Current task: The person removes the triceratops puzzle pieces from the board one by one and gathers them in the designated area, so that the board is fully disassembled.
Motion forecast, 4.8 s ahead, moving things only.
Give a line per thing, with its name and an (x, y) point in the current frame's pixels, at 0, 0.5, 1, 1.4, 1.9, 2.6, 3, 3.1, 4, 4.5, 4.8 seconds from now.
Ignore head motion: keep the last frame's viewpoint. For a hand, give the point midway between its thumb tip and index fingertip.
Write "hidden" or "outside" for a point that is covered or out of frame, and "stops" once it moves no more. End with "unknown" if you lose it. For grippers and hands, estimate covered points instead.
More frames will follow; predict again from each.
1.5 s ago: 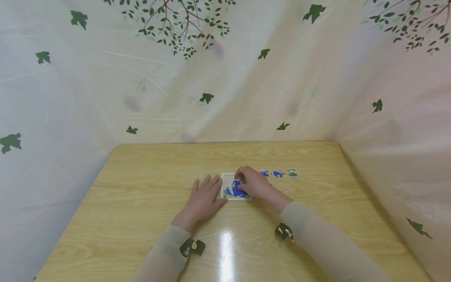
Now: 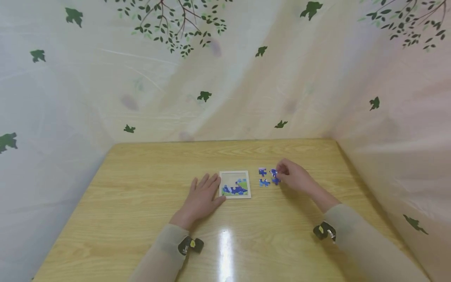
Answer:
light blue and green puzzle piece: (242, 183) (242, 183) (242, 183) (242, 183) (242, 183) (243, 183) (242, 182) (241, 183) (266, 173) (289, 176) (292, 181)
right hand: (277, 173) (279, 179) (280, 181) (277, 174) (248, 177) (244, 183) (244, 183) (244, 184) (268, 172) (291, 174) (296, 177)

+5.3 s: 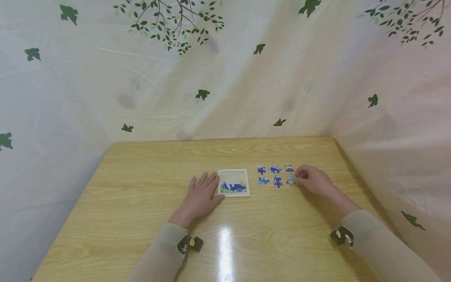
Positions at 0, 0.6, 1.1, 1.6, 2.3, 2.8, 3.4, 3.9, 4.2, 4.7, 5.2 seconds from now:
blue puzzle piece with green corner: (225, 187) (225, 187) (225, 187) (225, 187) (225, 187) (224, 187) (224, 187) (225, 186) (225, 186) (226, 184) (241, 178)
right hand: (294, 179) (294, 180) (292, 175) (265, 171) (232, 178) (226, 183) (226, 186) (226, 187) (226, 185) (227, 181) (242, 174)

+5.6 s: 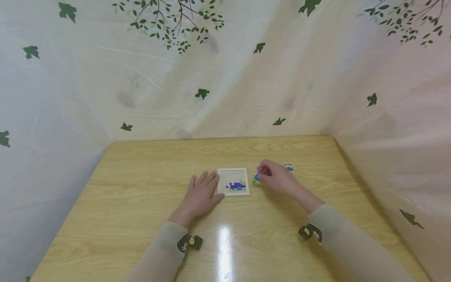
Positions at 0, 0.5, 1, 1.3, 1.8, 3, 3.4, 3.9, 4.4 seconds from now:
blue puzzle piece with green corner: (256, 179) (265, 186) (265, 191) (264, 192) (265, 193) hidden hidden hidden hidden
right hand: (259, 175) (267, 183) (266, 187) (265, 188) (266, 190) (241, 181) (235, 184) stops

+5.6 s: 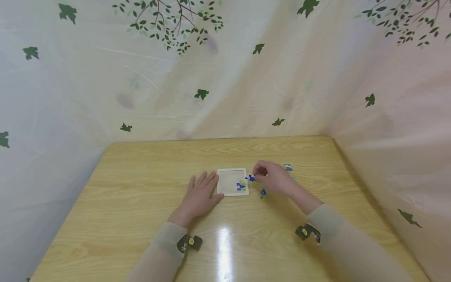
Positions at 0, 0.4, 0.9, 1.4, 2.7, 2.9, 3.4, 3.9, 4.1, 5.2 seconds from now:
blue and white puzzle piece: (251, 179) (268, 181) (277, 186) (278, 193) stops
right hand: (255, 177) (271, 179) (280, 184) (282, 190) (281, 192) (281, 191) (279, 189) (264, 183) (255, 182) (240, 185)

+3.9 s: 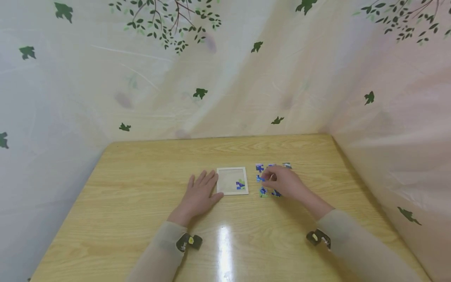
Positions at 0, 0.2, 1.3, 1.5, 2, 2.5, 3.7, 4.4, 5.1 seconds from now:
blue puzzle piece with green tab: (240, 185) (240, 185) (240, 185) (240, 185) (240, 185) (240, 184) (281, 180) (295, 187) (295, 191)
right hand: (263, 181) (254, 181) (239, 184) (240, 185) (241, 185) (242, 181) (282, 175) (296, 183) (295, 187)

